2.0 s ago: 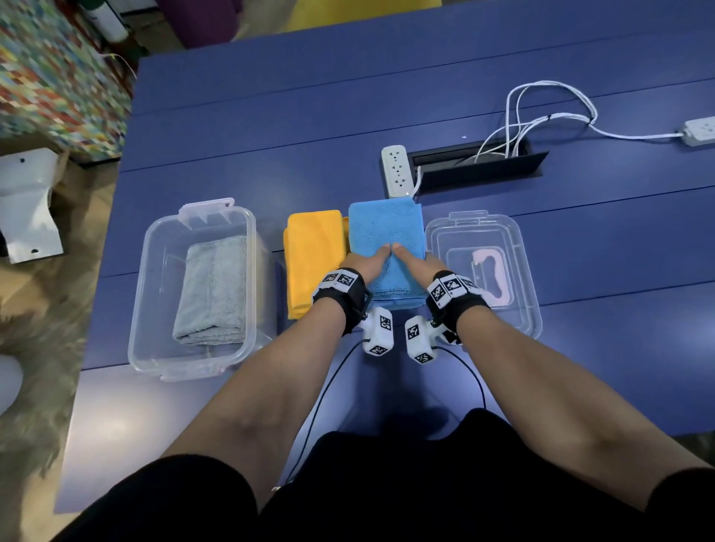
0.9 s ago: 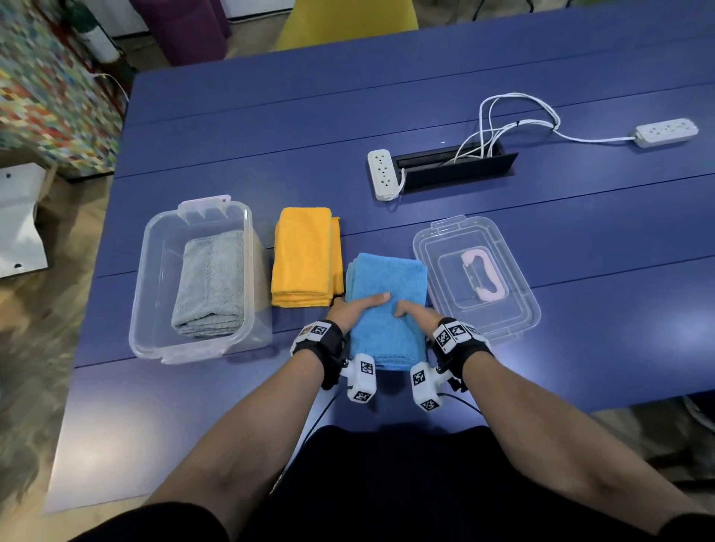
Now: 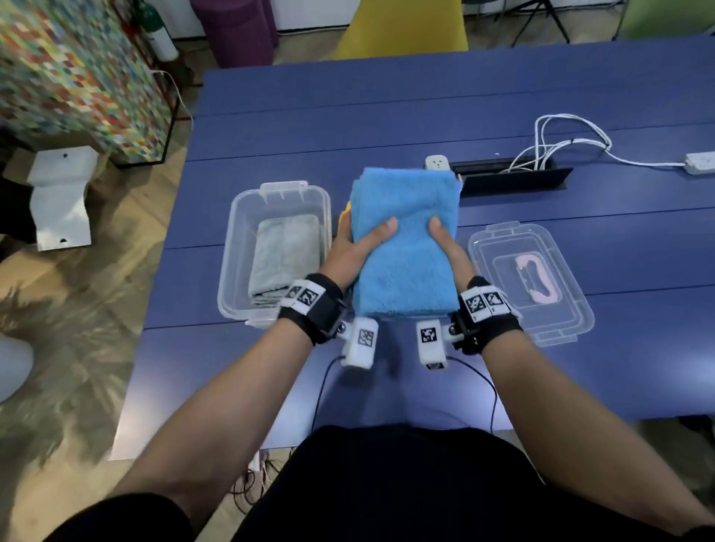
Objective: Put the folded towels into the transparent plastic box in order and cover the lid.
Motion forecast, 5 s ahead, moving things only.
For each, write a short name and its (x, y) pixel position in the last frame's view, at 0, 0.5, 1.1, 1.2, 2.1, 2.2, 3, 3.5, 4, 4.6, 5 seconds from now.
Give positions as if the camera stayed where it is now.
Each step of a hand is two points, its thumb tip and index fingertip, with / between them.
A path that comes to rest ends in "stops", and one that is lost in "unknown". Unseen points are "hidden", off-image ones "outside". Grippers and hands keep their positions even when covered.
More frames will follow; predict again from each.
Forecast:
blue folded towels: (406, 241) (269, 209) (273, 232) (272, 235) (281, 240) (282, 241) (280, 237) (275, 230) stops
yellow folded towels: (345, 211) (345, 211) (345, 211) (345, 211) (345, 211) (345, 211) (345, 211) (345, 211) (371, 237) (383, 258) (405, 288)
left hand: (399, 228)/(390, 217) (252, 194)/(270, 200) (260, 217)/(243, 192) (258, 218)/(249, 200) (281, 263)/(279, 206) (279, 271)/(281, 208) (282, 254)/(277, 201) (352, 219)/(346, 199) (383, 232)/(350, 224) (391, 246)/(348, 258) (411, 288)/(384, 278)
right hand: (420, 221)/(403, 230) (286, 186)/(308, 198) (290, 205)/(299, 173) (281, 218)/(281, 192) (295, 275)/(294, 212) (294, 276)/(294, 210) (288, 258)/(290, 206) (369, 229)/(380, 211) (411, 252)/(414, 246) (412, 256)/(409, 261) (422, 293)/(431, 290)

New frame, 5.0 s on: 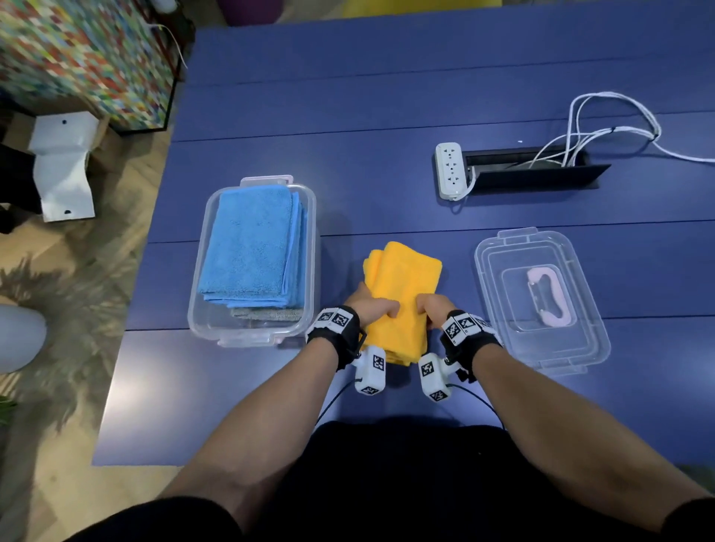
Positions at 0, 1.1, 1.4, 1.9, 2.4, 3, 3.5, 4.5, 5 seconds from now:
yellow folded towels: (400, 300) (332, 261) (232, 264) (224, 271) (240, 268) (245, 275) (226, 282) (222, 292) (214, 292)
left hand: (403, 308)/(377, 289) (312, 310)/(297, 235) (222, 307)/(211, 246) (232, 311)/(203, 256) (227, 315)/(201, 278) (220, 321)/(209, 276) (229, 318)/(214, 255) (234, 304)/(228, 275) (227, 324)/(232, 274)
right hand: (417, 309)/(426, 308) (332, 255)/(346, 241) (228, 322)/(248, 263) (240, 336)/(256, 266) (252, 318)/(275, 264) (273, 295)/(287, 258) (230, 312)/(260, 247) (227, 325)/(253, 214) (235, 315)/(239, 268)

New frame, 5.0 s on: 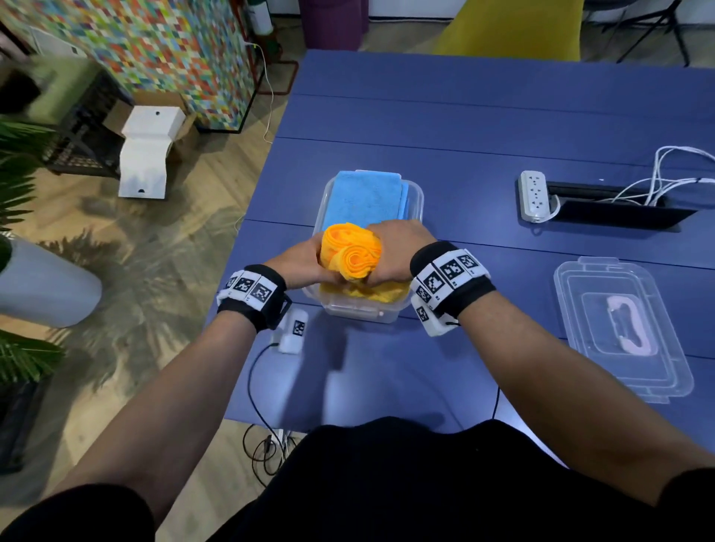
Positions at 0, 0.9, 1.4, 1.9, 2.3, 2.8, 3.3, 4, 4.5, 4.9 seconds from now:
blue folded towels: (365, 201) (365, 201) (365, 201) (365, 201) (365, 201) (365, 201) (365, 201) (365, 201) (363, 223) (371, 211)
yellow folded towels: (352, 255) (363, 275) (365, 280) (348, 278) (351, 285) (353, 288) (346, 292) (352, 288) (370, 294) (385, 286)
left hand: (354, 287)/(353, 247) (335, 311)/(327, 304) (348, 316)/(342, 306) (350, 296)/(344, 266) (337, 323)/(344, 298) (344, 315)/(334, 312) (338, 297)/(326, 290) (350, 323)/(357, 246) (360, 314)/(374, 269) (381, 307)/(387, 258)
right hand: (361, 280)/(364, 242) (372, 284)/(379, 277) (371, 292)/(383, 285) (363, 305)/(364, 284) (366, 309)/(356, 286) (369, 311)/(375, 304) (357, 312)/(372, 302) (354, 273)/(357, 262) (378, 240)/(382, 212) (392, 227)/(386, 207)

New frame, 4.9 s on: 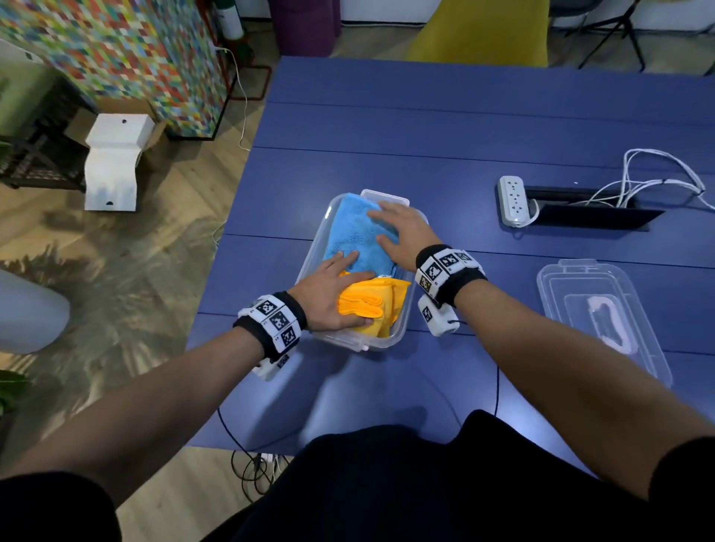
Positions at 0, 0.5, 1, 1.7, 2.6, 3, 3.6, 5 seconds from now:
blue folded towels: (360, 235) (396, 237) (389, 240) (401, 242) stops
yellow folded towels: (374, 303) (415, 308) (409, 305) (403, 313) stops
transparent plastic box: (362, 272) (396, 277) (391, 273) stops
clear lid with pink handle: (602, 321) (602, 321) (602, 321) (602, 321) (611, 349) (656, 297) outside (395, 270)
left hand: (371, 324)/(374, 272) (406, 334)/(398, 262) (399, 330)/(390, 257) (403, 248)/(384, 214) (546, 333)/(537, 291) (508, 322)/(490, 328) (481, 235)/(468, 249) (348, 254)/(341, 253)
right hand: (378, 240)/(371, 220) (408, 267)/(394, 229) (397, 239)/(387, 225) (421, 255)/(413, 234) (525, 369)/(535, 358) (548, 318)/(570, 326) (583, 259)/(558, 279) (439, 255)/(442, 273)

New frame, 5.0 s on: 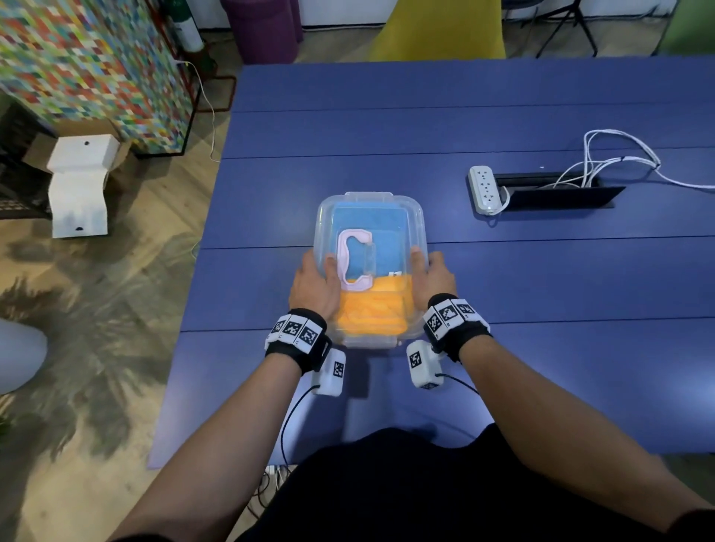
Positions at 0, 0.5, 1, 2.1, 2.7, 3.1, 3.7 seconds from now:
transparent plastic box: (370, 274) (380, 289) (393, 271) (409, 266) stops
clear lid with pink handle: (370, 268) (387, 290) (406, 268) (449, 254) (452, 252) (435, 253) (429, 258)
left hand: (327, 258)/(320, 257) (355, 274)/(336, 236) (392, 262)/(369, 238) (434, 297)/(420, 236) (442, 295)/(420, 233) (443, 281)/(416, 231) (337, 246)/(327, 276)
right hand: (417, 249)/(422, 267) (419, 250)/(422, 266) (454, 257)/(495, 245) (471, 261)/(459, 276) (478, 249)/(483, 264) (485, 240)/(491, 245) (382, 274)/(388, 230)

